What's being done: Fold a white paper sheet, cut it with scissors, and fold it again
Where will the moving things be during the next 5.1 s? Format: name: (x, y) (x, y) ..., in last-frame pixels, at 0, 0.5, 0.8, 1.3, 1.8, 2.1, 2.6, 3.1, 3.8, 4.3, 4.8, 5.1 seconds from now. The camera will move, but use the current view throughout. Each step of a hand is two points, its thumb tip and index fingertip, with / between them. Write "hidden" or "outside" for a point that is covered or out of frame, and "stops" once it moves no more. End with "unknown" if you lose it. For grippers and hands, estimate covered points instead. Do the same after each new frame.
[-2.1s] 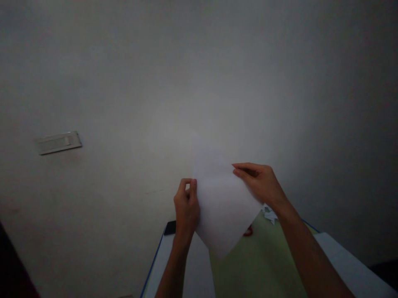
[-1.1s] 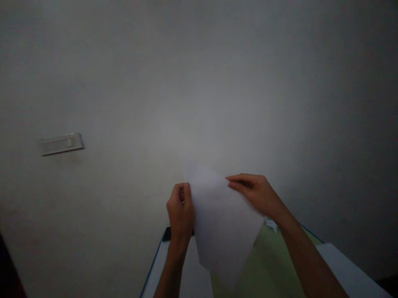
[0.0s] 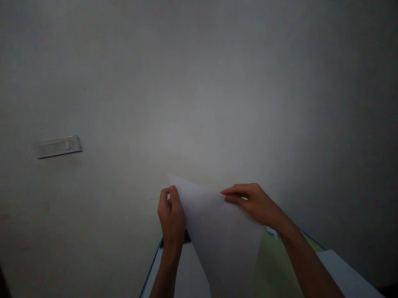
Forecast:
white paper sheet: (221, 238) (219, 238) (224, 238) (218, 231) (216, 218) (213, 214) (224, 190) (220, 191) (212, 241) (234, 267) (222, 275) (216, 287)
left hand: (176, 185)/(180, 195) (173, 184)/(178, 194) (172, 185)/(176, 192) (173, 184)/(176, 184) (192, 190)/(195, 196) (190, 190)/(193, 199) (197, 204)/(195, 206) (189, 199)/(186, 203) (205, 207)/(206, 211) (210, 217)/(212, 224) (214, 227)/(217, 241) (215, 231)/(212, 245)
right hand: (225, 197)/(219, 196) (223, 202)/(217, 201) (224, 203)/(219, 203) (227, 194)/(222, 190) (228, 192)/(226, 179) (228, 193)/(227, 188) (242, 176)/(245, 173) (243, 187)/(247, 190) (206, 210)/(205, 212) (215, 218)/(212, 220) (221, 230)/(217, 232) (222, 241)/(218, 240)

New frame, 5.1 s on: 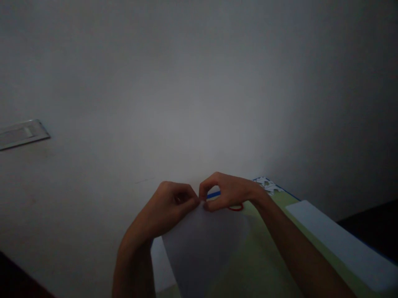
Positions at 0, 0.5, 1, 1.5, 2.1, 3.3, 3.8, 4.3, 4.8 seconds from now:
white paper sheet: (202, 244) (197, 246) (199, 246) (213, 232) (213, 219) (238, 196) (245, 181) (246, 174) (254, 194)
left hand: (200, 200)/(198, 212) (186, 180)/(192, 179) (203, 193)/(200, 194) (205, 187)/(204, 191) (213, 178)/(215, 182) (208, 189)/(209, 193) (191, 188)/(193, 191) (176, 187)/(176, 191) (176, 176)/(175, 180)
right hand: (207, 208)/(204, 207) (204, 199)/(205, 197) (204, 202)/(200, 199) (236, 167)/(233, 167) (215, 173)/(216, 177) (249, 151)/(250, 156) (269, 138)/(269, 141) (281, 131)/(280, 132) (260, 147)/(259, 151)

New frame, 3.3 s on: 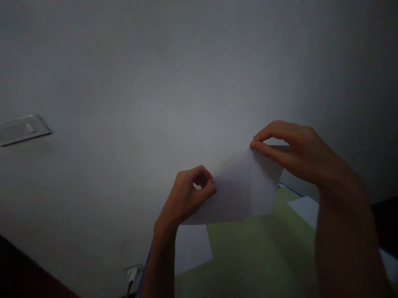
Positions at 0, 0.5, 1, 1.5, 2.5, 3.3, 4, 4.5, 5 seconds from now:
white paper sheet: (243, 190) (249, 176) (250, 169) (258, 189) (183, 185) (184, 182) (153, 181) (160, 166) (174, 152)
red-handled scissors: (237, 201) (237, 201) (237, 201) (237, 201) (237, 201) (232, 192) hidden (200, 164) (207, 162)
left hand: (211, 184)/(212, 188) (194, 183)/(196, 186) (179, 182)/(179, 186) (179, 171)/(178, 175) (173, 167)/(171, 173) (169, 163)/(164, 163) (123, 165)/(116, 167) (119, 163)/(114, 168) (167, 168)/(165, 164)
right hand: (254, 146)/(255, 150) (275, 132)/(274, 135) (287, 125)/(285, 126) (265, 142)/(264, 146) (225, 186)/(226, 185) (222, 191)/(222, 188) (218, 177)/(210, 165) (191, 168)/(196, 159) (195, 164)/(203, 159)

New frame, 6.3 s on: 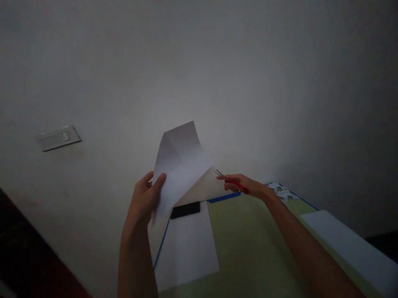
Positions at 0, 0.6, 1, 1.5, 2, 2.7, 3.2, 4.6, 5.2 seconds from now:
white paper sheet: (180, 164) (179, 156) stops
red-handled scissors: (231, 180) (213, 185) stops
right hand: (224, 185)/(216, 179) (205, 188)/(200, 186) stops

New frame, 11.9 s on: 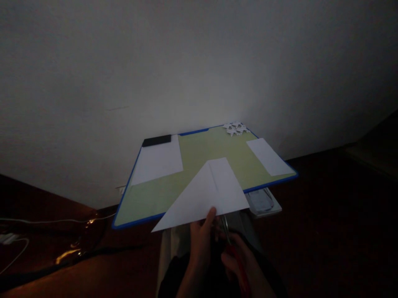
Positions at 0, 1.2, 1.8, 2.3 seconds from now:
white paper sheet: (207, 194) (208, 204) stops
left hand: (216, 207)/(217, 221) (214, 224)/(212, 235) (217, 226)/(215, 235) (217, 226)/(216, 229)
right hand: (217, 251)/(217, 241) (216, 243)/(217, 237) stops

